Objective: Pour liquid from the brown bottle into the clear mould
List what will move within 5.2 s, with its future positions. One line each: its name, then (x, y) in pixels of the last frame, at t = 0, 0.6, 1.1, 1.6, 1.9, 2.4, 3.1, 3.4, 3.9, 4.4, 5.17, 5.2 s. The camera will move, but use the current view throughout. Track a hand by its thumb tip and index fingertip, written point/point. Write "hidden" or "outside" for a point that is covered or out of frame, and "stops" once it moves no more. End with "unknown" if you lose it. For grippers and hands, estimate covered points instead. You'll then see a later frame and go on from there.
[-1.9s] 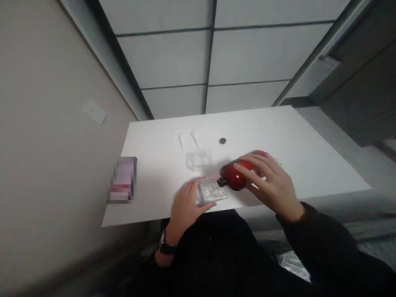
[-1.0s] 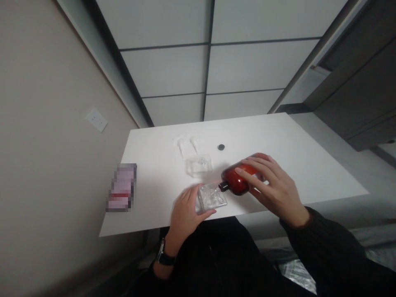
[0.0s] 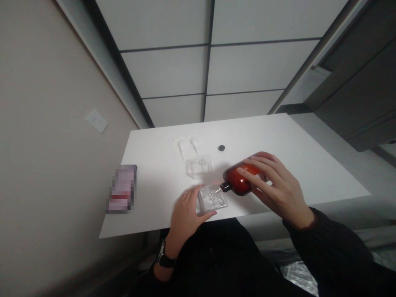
brown bottle: (246, 176) (247, 175) (248, 174) (249, 173) (249, 173) (250, 173) (237, 183) (247, 180) (254, 179) stops
clear square mould: (212, 198) (212, 198) (212, 198) (212, 198) (212, 198) (212, 198) (211, 198) (203, 197) (178, 189) (180, 172) (183, 171) (183, 171)
left hand: (214, 211)/(204, 187) (213, 211)/(204, 187) (214, 211)/(204, 188) (214, 211)/(205, 188) (213, 210)/(204, 187) (213, 211)/(204, 188) (213, 210)/(203, 187) (203, 208)/(195, 188) (178, 199)/(168, 178) (178, 181)/(170, 161) (184, 169)/(184, 155) (183, 169)/(184, 154)
right hand: (251, 177)/(237, 170) (252, 177)/(238, 169) (252, 177)/(239, 170) (253, 176)/(240, 170) (254, 176)/(240, 170) (254, 175)/(239, 170) (244, 186)/(238, 170) (240, 189)/(252, 165) (246, 187)/(258, 166) stops

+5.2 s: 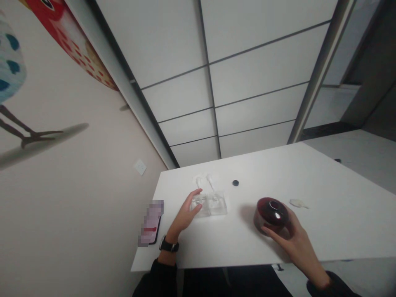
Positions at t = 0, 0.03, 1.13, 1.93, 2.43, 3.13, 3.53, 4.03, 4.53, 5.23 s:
brown bottle: (271, 216) (271, 216) (271, 216) (247, 207) (248, 206) (249, 205) (249, 203) (249, 203) stops
clear square mould: (200, 205) (200, 205) (208, 208) (214, 219) stops
clear square mould: (217, 204) (217, 204) (221, 207) (228, 218) stops
left hand: (201, 204)/(201, 190) (200, 203)/(201, 190) (216, 219)/(210, 188) (225, 235)/(213, 197) (225, 233)/(214, 197) (225, 235)/(214, 197) (225, 234)/(214, 197) (225, 233)/(215, 197) (225, 233)/(215, 197) (226, 233)/(201, 190)
right hand: (263, 222)/(272, 202) (262, 222)/(272, 202) (263, 221)/(272, 202) (257, 209)/(244, 197) (256, 209)/(241, 197) (257, 208)/(239, 198) (258, 208)/(238, 198) (260, 207)/(238, 198) (261, 206)/(238, 197) (260, 204)/(238, 197)

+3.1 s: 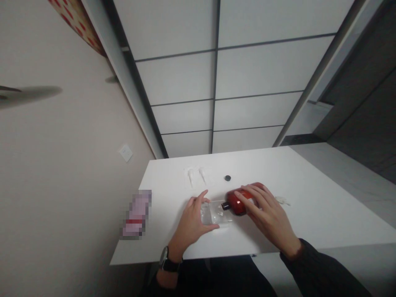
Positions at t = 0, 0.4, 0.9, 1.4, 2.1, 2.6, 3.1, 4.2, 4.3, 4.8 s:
brown bottle: (243, 200) (243, 199) (244, 199) (244, 197) (246, 197) (245, 197) (246, 196) (247, 194) stops
left hand: (215, 228)/(208, 191) (215, 227)/(208, 191) (215, 227)/(209, 191) (215, 227)/(209, 191) (216, 227)/(196, 183) (215, 227)/(202, 186) (215, 227)/(205, 203) stops
right hand: (250, 204)/(235, 194) (251, 204)/(234, 193) (253, 204)/(234, 193) (254, 202)/(235, 193) (254, 200)/(235, 192) (255, 200)/(236, 192) (256, 200)/(236, 191) (256, 198)/(235, 189) stops

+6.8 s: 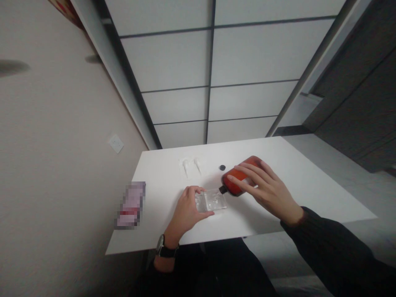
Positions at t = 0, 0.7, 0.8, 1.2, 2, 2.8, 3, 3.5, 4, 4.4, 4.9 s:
brown bottle: (241, 177) (239, 177) (239, 177) (237, 177) (232, 178) (227, 177) (224, 176) (223, 174) (231, 177) (231, 175) (228, 174)
left hand: (209, 213)/(202, 194) (210, 213)/(203, 193) (210, 213)/(203, 193) (210, 214)/(203, 192) (211, 213)/(204, 193) (207, 208)/(203, 190) (208, 208)/(207, 191) (207, 208)/(208, 192) (209, 211)/(215, 191) stops
right hand: (252, 180)/(229, 177) (249, 181)/(226, 178) (247, 181)/(225, 178) (245, 182)/(224, 179) (239, 182)/(218, 181) (218, 185)/(211, 185) (216, 185)/(209, 185) (217, 179)/(209, 181) (235, 183)/(228, 164) (233, 183)/(229, 162) (230, 183)/(226, 162)

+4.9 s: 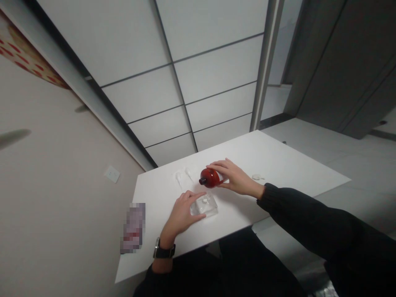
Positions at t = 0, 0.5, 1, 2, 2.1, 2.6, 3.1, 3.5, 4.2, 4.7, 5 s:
brown bottle: (211, 177) (214, 176) (217, 177) (214, 180) (213, 179) (213, 177) (213, 179) (211, 181) (210, 182) (227, 192) (222, 193)
clear square mould: (196, 208) (196, 208) (197, 208) (197, 207) (198, 208) (197, 208) (197, 208) (190, 216) stops
left hand: (204, 216)/(206, 194) (203, 216)/(208, 197) (204, 216)/(210, 200) (204, 216)/(204, 194) (205, 216)/(206, 195) (204, 217)/(201, 193) (207, 218)/(201, 191) (176, 198)/(176, 186) (192, 221)/(178, 203) stops
right hand: (216, 185)/(206, 167) (218, 184)/(209, 167) (221, 184)/(212, 167) (219, 185)/(208, 171) (219, 183)/(207, 170) (219, 180)/(205, 173) (218, 180)/(202, 183) (215, 182)/(200, 186) (215, 184)/(199, 187) (225, 200)/(226, 178) (219, 207)/(222, 183)

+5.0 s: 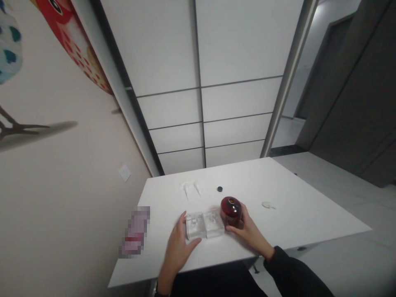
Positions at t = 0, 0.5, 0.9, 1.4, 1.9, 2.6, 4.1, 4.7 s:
brown bottle: (231, 212) (230, 209) (223, 200) (225, 197) stops
clear square mould: (196, 226) (195, 221) (192, 212) stops
clear square mould: (214, 223) (212, 217) (208, 208) stops
black bottle cap: (220, 189) (220, 189) hidden hidden hidden (228, 178) (225, 185) (225, 187)
left hand: (196, 237)/(185, 212) (197, 233)/(190, 211) (194, 220)/(187, 201) (194, 221)/(180, 200) (175, 179)/(173, 178) (178, 182)/(176, 180) (189, 188)/(188, 184) (185, 184)/(182, 181)
right hand: (226, 226)/(231, 201) (221, 221)/(229, 198) (218, 211)/(223, 191) (238, 207)/(238, 188) (221, 187)/(220, 188) (229, 182)/(222, 181) (222, 186)/(219, 188) (235, 176)/(218, 182)

